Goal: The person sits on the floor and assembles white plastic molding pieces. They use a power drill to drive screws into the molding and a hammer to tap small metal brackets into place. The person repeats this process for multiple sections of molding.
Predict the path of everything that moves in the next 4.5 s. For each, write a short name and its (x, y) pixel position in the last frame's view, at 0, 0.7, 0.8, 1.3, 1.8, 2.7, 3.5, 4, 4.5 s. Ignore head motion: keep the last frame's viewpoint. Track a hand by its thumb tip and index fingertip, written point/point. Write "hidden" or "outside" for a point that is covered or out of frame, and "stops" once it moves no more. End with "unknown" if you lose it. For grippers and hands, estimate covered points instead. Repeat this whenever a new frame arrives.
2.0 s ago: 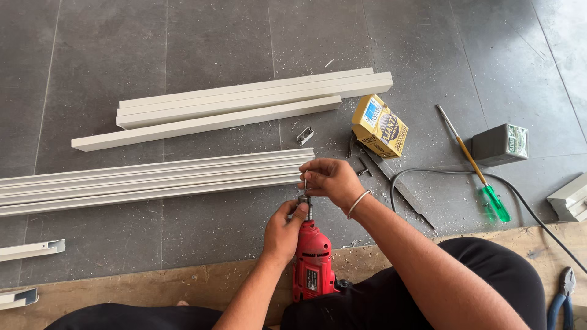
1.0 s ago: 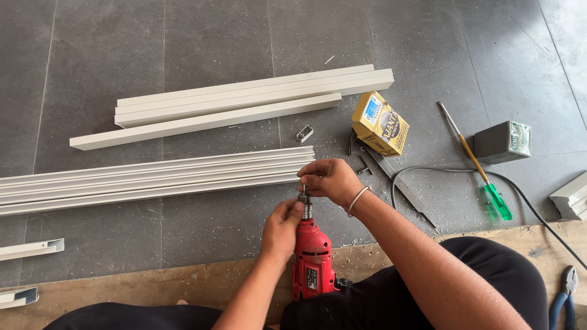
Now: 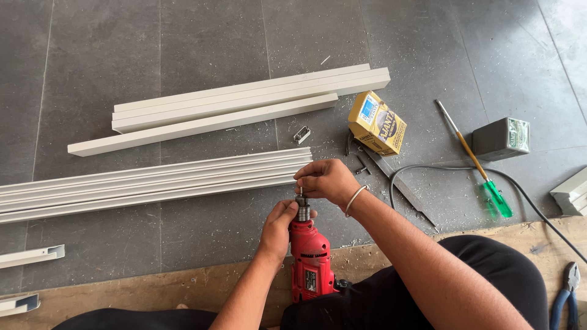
red power drill: (311, 257) (311, 257) (311, 257) (313, 257) (313, 258) (313, 256) (308, 280) (311, 260) (311, 258)
black chuck key: (362, 168) (362, 168) (362, 161) (322, 189) (312, 205) hidden hidden (311, 206) (306, 210)
left hand: (295, 201)/(306, 203) (296, 200)/(310, 200) (295, 201)/(309, 199) (296, 199)/(311, 197) (297, 199)/(312, 198) (292, 195)/(311, 196) (282, 193)/(312, 198) (300, 193)/(307, 190) (292, 194)/(309, 200)
right hand: (302, 182)/(299, 178) (357, 165)/(362, 162) (353, 163)/(369, 157) (321, 194)/(321, 186) (319, 205)/(321, 198) (308, 212)/(300, 205) (299, 194)/(310, 200) (319, 204)/(314, 192) (316, 208)/(314, 206)

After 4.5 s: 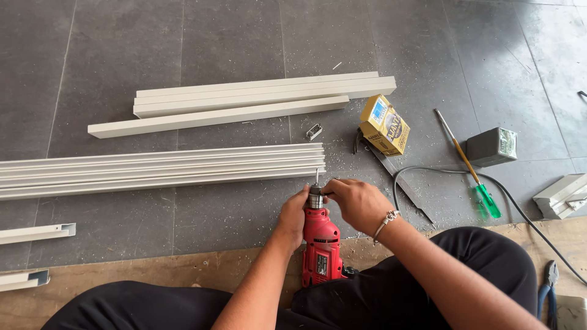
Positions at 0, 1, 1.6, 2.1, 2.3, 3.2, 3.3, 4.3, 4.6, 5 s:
left hand: (306, 184)/(322, 191) (329, 198)/(311, 183) (334, 193)/(310, 186) (326, 182)/(310, 191) (326, 181)/(310, 194) (304, 185)/(321, 190) (304, 185)/(321, 191) (311, 188)/(324, 183) (321, 194)/(320, 187) (324, 192)/(313, 184)
right hand: (332, 196)/(329, 195) (313, 172)/(321, 189) (318, 177)/(306, 184) (318, 179)/(312, 186) (320, 175)/(313, 187) (332, 194)/(330, 187) (329, 195)/(328, 189) (326, 198)/(326, 191) (324, 155)/(326, 168) (310, 181)/(310, 194)

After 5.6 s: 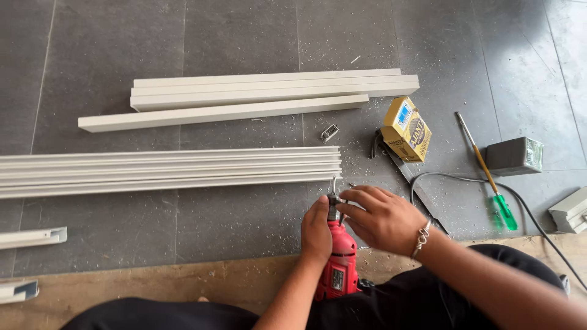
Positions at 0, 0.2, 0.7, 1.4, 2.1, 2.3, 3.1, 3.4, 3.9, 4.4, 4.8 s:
red power drill: (340, 258) (341, 261) (339, 259) (340, 258) (341, 259) (340, 257) (337, 279) (344, 269) (423, 226) (486, 207) (489, 204)
black chuck key: (343, 209) (344, 207) (346, 204) hidden hidden hidden hidden hidden hidden hidden (467, 163)
long white channel molding: (171, 184) (171, 184) (171, 184) (171, 184) (171, 184) (171, 184) (171, 184) (171, 184) (171, 184) (184, 187) (188, 196)
long white channel molding: (171, 175) (171, 175) (171, 175) (171, 175) (171, 175) (171, 175) (171, 175) (171, 175) (171, 175) (172, 178) (165, 195)
long white channel molding: (171, 165) (171, 165) (171, 165) (171, 165) (171, 165) (171, 165) (171, 165) (171, 165) (171, 165) (171, 169) (165, 185)
long white channel molding: (171, 156) (171, 156) (171, 156) (171, 156) (171, 156) (171, 156) (171, 156) (171, 156) (171, 156) (172, 160) (166, 175)
left hand: (322, 197)/(338, 205) (319, 192)/(339, 201) (314, 191)/(342, 209) (322, 194)/(341, 210) (321, 191)/(338, 212) (320, 193)/(338, 215) (306, 196)/(325, 201) (338, 215)/(336, 221) (405, 186)/(401, 187) (277, 195)/(274, 147) (271, 205)/(268, 158)
right hand: (347, 217)/(341, 198) (350, 215)/(352, 210) (353, 233)/(353, 212) (349, 231)/(357, 207) (345, 225)/(352, 209) (340, 225)/(350, 211) (325, 197)/(327, 205) (364, 183)/(357, 194) (399, 233)/(415, 188) (464, 216)/(463, 181) (372, 161)/(370, 142)

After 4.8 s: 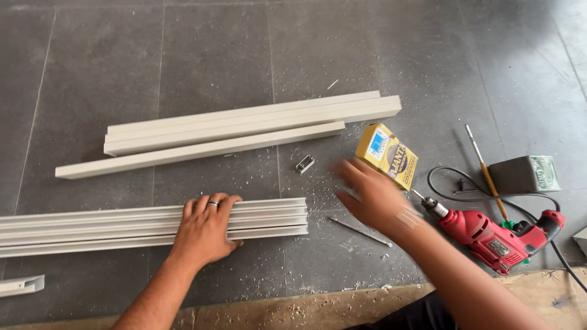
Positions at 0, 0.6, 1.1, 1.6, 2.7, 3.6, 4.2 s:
small metal bracket: (305, 164) (300, 220) (287, 222) (283, 226) (299, 245) stops
claw hammer: (384, 195) (384, 195) (384, 195) (384, 195) (385, 196) (375, 186) (371, 162)
long white channel molding: (153, 241) (140, 243) (140, 243) (154, 241) (175, 253) (179, 253) (181, 252)
long white channel molding: (152, 212) (163, 205) stops
left hand: (241, 245)/(237, 196) (292, 242)/(292, 207) (288, 235)/(287, 217) (282, 239)/(276, 222) (303, 255)/(300, 239) stops
right hand: (342, 196)/(341, 175) (309, 212)/(304, 223) (315, 208)/(307, 222) (306, 242)/(310, 233) (404, 216)/(411, 204) (381, 199)/(391, 202) (379, 193)/(374, 200)

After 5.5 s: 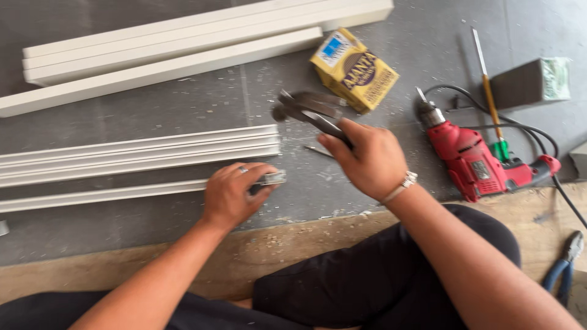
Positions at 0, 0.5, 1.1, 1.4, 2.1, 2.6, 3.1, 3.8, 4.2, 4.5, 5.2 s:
small metal bracket: (272, 178) (275, 176) (273, 177) (271, 177) (271, 178) (274, 178) (246, 162) (267, 157) stops
claw hammer: (323, 123) (336, 93) (345, 116) (342, 140) (319, 180) (313, 163) (336, 113) (339, 100) (334, 105) (331, 106) (329, 109)
long white channel molding: (141, 191) (164, 191) (137, 192) (126, 192) stops
long white channel molding: (139, 166) (139, 166) (139, 166) (139, 166) (139, 166) (139, 166) (139, 166) (132, 175) stops
left hand: (275, 187)/(271, 171) (274, 186)/(275, 167) (275, 184)/(270, 169) (270, 186)/(267, 169) (273, 186)/(270, 169) (273, 187)/(267, 169) (255, 168)/(243, 152) (262, 168)/(259, 151) (267, 168)/(263, 151) stops
right hand: (324, 138)/(343, 143) (331, 108)/(347, 119) (338, 137)/(346, 136) (335, 157)/(344, 155) (328, 190)/(335, 180) (308, 175)/(316, 171) (328, 125)/(342, 128) (331, 111)/(341, 113) (326, 117)/(340, 125) (325, 118)/(339, 127) (321, 120)/(336, 133)

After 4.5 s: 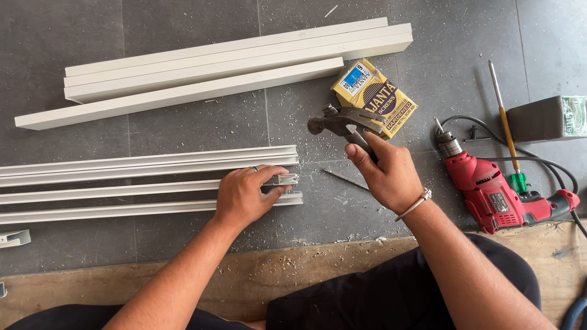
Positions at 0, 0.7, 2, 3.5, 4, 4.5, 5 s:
small metal bracket: (287, 180) (287, 180) (287, 182) (287, 162) (288, 167) stops
long white channel molding: (150, 189) (150, 189) (133, 191) (148, 203) stops
long white channel molding: (150, 170) (150, 170) (150, 170) (137, 174) (146, 178) (149, 179) (151, 179)
long white channel molding: (149, 160) (149, 160) (149, 160) (130, 151) (146, 138) stops
left hand: (290, 191)/(284, 173) (290, 191)/(285, 174) (288, 192)/(285, 174) (285, 170)/(279, 152) (287, 179)/(285, 161) stops

